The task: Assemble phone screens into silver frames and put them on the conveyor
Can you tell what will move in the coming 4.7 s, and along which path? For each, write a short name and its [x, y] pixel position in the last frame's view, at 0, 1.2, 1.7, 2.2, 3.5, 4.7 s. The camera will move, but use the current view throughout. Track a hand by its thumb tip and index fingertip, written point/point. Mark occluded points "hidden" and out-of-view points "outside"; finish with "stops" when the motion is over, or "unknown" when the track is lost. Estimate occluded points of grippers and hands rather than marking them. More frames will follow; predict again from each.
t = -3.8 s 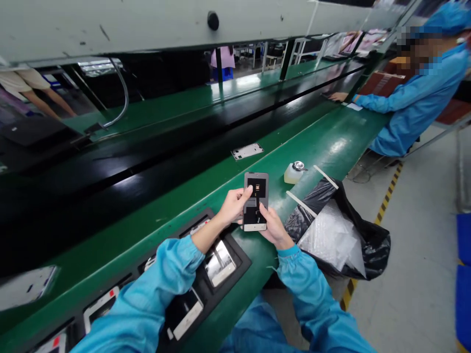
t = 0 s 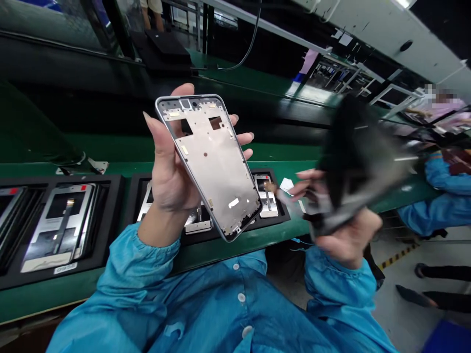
black phone screen with flex cable: hidden [243, 165] [243, 164] [243, 163] [238, 201] [216, 175]
silver phone frame: [210, 165] [242, 160] [245, 169] [248, 177] [249, 199] [219, 173]
left hand: [144, 101]/[188, 76] [226, 142]/[229, 115] unknown

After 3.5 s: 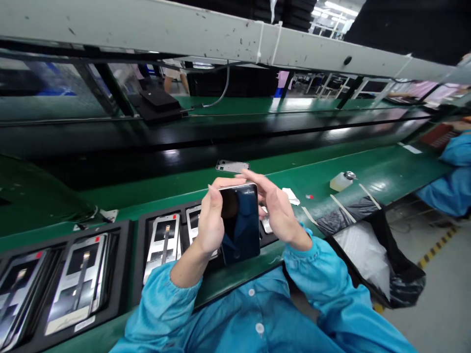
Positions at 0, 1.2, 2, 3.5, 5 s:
black phone screen with flex cable: [240, 223] [216, 202] [198, 199] [253, 161] [253, 161]
silver phone frame: [240, 223] [213, 203] [206, 195] hidden hidden
left hand: [210, 185]/[241, 188] [170, 160]/[195, 163] [137, 172]/[184, 165] [176, 221]/[178, 209] unknown
right hand: [263, 193]/[236, 177] [241, 223]/[248, 244] [218, 242]/[223, 249] [268, 210]/[271, 217] [268, 213]/[272, 222]

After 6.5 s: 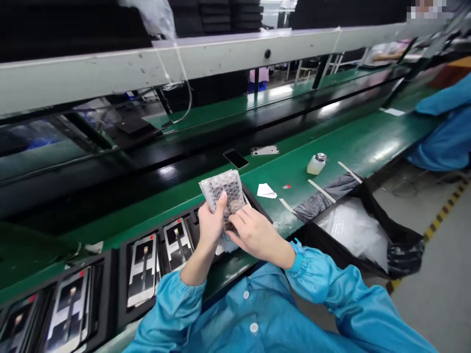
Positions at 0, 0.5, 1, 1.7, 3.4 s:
bubble wrap packaging: [224, 196] [210, 181] [230, 186] [233, 190] [232, 218]
left hand: [227, 192]/[225, 200] [187, 171]/[200, 173] [227, 185]/[225, 187] [233, 200]/[224, 176] unknown
right hand: [225, 230]/[227, 227] [253, 222]/[256, 227] unknown

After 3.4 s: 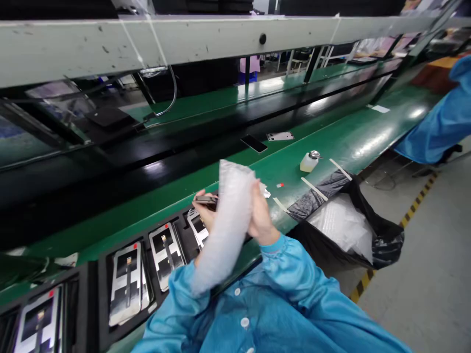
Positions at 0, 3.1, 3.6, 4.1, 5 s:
black phone screen with flex cable: [239, 221] [239, 221] [237, 216] [235, 212] [148, 216]
silver phone frame: hidden hidden hidden [162, 250] [185, 254]
bubble wrap packaging: [227, 224] hidden [342, 220] stops

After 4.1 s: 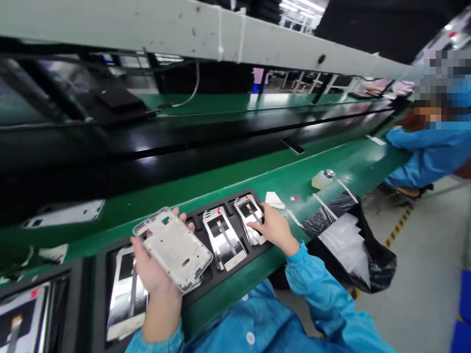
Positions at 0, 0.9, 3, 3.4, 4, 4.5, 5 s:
black phone screen with flex cable: [252, 218] [210, 206] hidden hidden [244, 154] [249, 147] [236, 167]
silver phone frame: [174, 249] [214, 257] [172, 254] [177, 245] [135, 263] [133, 233] [135, 229]
left hand: [131, 236]/[161, 212] [185, 237]/[212, 209] [34, 298]/[165, 170] [72, 244]/[171, 177] [29, 234]/[152, 190] [28, 214]/[100, 164] [31, 210]/[97, 166]
right hand: [250, 221]/[257, 206] [229, 208]/[221, 194] unknown

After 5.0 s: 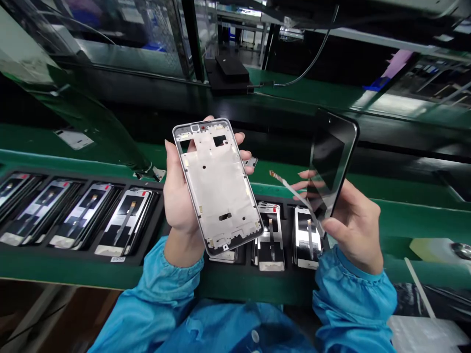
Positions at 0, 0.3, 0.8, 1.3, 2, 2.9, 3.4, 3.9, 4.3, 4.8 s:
black phone screen with flex cable: [331, 172] [305, 189] [309, 192] [337, 179] [268, 193] [268, 169] [260, 170] [263, 167] [259, 177] [258, 175]
silver phone frame: [217, 186] [219, 183] [223, 183] [222, 186] [210, 170] [259, 187] [251, 183] [253, 185] stops
left hand: [168, 136]/[213, 117] [168, 137]/[212, 116] [173, 136]/[215, 121] [170, 140]/[219, 121] [154, 139]/[186, 106] [257, 207]/[249, 146] [240, 199]/[228, 138] [247, 207]/[236, 143] [261, 217]/[254, 149] [261, 215]/[251, 149]
right hand: [314, 220]/[308, 173] [301, 258]/[290, 197] [310, 267]/[292, 199] [322, 260]/[296, 190] [277, 243]/[271, 188] [267, 232]/[270, 168] [267, 239]/[264, 173] [263, 240]/[268, 170] [260, 245]/[267, 176] [259, 244]/[261, 179]

